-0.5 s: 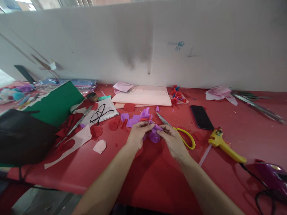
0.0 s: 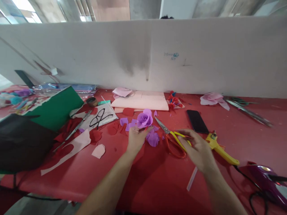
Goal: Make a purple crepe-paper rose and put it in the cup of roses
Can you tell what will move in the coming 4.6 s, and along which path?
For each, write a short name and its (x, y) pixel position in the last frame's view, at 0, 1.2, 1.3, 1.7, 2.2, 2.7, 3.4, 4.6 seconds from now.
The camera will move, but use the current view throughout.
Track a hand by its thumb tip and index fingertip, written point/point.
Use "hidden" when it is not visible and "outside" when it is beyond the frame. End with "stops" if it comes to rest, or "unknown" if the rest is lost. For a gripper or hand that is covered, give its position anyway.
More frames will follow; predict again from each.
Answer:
purple crepe-paper rose: (145, 119) (148, 125) (149, 126) (152, 128) (152, 129) (151, 129) (150, 126) (143, 119)
yellow hot glue gun: (218, 148) (217, 154) (217, 155) (188, 161) (183, 157) (183, 160) (193, 168) (222, 152)
left hand: (153, 128)/(151, 128) (158, 133)/(155, 132) (159, 135)/(156, 134) (162, 139)/(158, 137) (161, 139)/(159, 138) (161, 139)/(158, 138) (159, 136)/(156, 135) (152, 128)/(150, 127)

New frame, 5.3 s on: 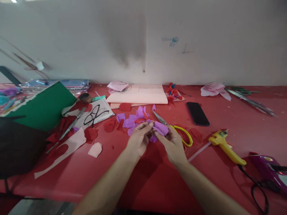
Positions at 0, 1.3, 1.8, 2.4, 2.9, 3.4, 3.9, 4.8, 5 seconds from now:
purple crepe-paper rose: (143, 115) (144, 116) (140, 116) (142, 115) (138, 115) (143, 117) (144, 116) (147, 120) (147, 120)
yellow hot glue gun: (224, 145) (224, 145) (224, 145) (224, 145) (224, 145) (224, 145) (221, 143) (195, 152) (186, 149)
left hand: (154, 124)/(152, 124) (157, 128)/(153, 125) (153, 125)/(149, 125) (154, 126)/(150, 124) (151, 123)/(147, 123) (156, 127)/(153, 126) (155, 125)/(154, 125) (157, 129)/(156, 129) (157, 130)/(156, 129)
right hand: (157, 132)/(157, 126) (161, 130)/(162, 131) (160, 131)/(160, 130) (157, 131)/(157, 131) (159, 130)/(159, 132) (156, 133)/(157, 132) (224, 150)/(227, 143) (189, 162)/(186, 158) (182, 158)/(178, 154)

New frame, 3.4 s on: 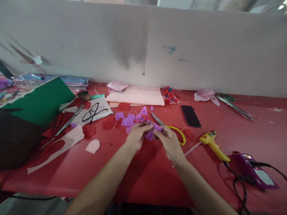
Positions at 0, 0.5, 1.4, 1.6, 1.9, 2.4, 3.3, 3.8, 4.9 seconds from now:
yellow hot glue gun: (213, 145) (210, 142) (188, 148) (180, 145) (177, 144) (177, 144) (177, 142) hidden (208, 143)
left hand: (154, 125)/(151, 124) (153, 124)/(152, 123) (155, 128)/(154, 127) (155, 128)/(154, 127) (154, 128)/(154, 128) (154, 129)/(153, 128) (154, 128)/(154, 128) (150, 123)/(148, 123) (157, 119)/(157, 117)
right hand: (154, 130)/(155, 130) (212, 148)/(214, 142) (182, 156)/(180, 154) (176, 154)/(173, 151) (175, 151)/(171, 150) (173, 151)/(172, 152) (173, 150)/(169, 148) unknown

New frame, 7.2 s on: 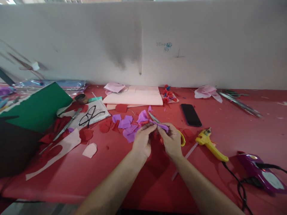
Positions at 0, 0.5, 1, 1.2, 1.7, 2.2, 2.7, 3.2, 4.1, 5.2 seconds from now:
purple crepe-paper rose: (143, 118) (144, 116) (145, 114) (144, 114) (144, 114) (144, 114) (145, 112) (146, 111) (149, 111) (151, 113)
right hand: (159, 127)/(159, 126) (160, 128)/(159, 128) (158, 130)/(159, 127) (158, 129)/(159, 127) (159, 129)/(158, 128) (159, 128)/(159, 127) (159, 127)/(159, 127) (159, 128)/(157, 127) (157, 129)/(153, 131) (154, 132)/(151, 133)

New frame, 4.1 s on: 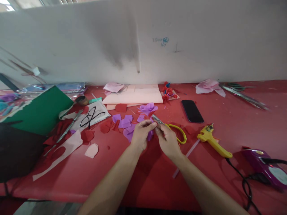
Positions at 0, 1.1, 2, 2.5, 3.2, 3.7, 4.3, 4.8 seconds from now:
left hand: (157, 123)/(154, 123) (156, 124)/(154, 125) (156, 123)/(153, 125) (156, 123)/(156, 125) (155, 122)/(153, 125) (155, 123)/(154, 125) (151, 117)/(154, 123) (150, 116)/(153, 120)
right hand: (156, 128)/(152, 129) (153, 130)/(151, 131) (153, 130)/(152, 132) (153, 130)/(151, 132) (151, 131)/(149, 130) (152, 130)/(149, 129) stops

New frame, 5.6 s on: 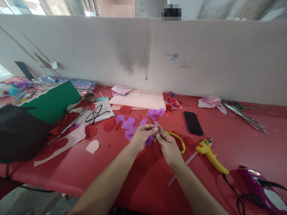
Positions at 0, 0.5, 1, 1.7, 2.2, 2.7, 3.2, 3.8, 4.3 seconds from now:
purple crepe-paper rose: (157, 114) (160, 118) (164, 119) (167, 121) (164, 121) (168, 121) (166, 122) (165, 124) (163, 130)
left hand: (160, 129)/(160, 129) (165, 133)/(163, 131) (166, 134)/(165, 135) (167, 134)/(167, 135) (167, 134)/(166, 139) (166, 135)/(167, 137) (165, 134)/(163, 134) stops
right hand: (156, 134)/(153, 135) (162, 130)/(162, 128) (166, 129)/(164, 130) (166, 129)/(165, 130) (165, 131)/(165, 133) (166, 130)/(168, 134) (164, 131)/(166, 133) (163, 132)/(164, 130) (162, 135)/(163, 129)

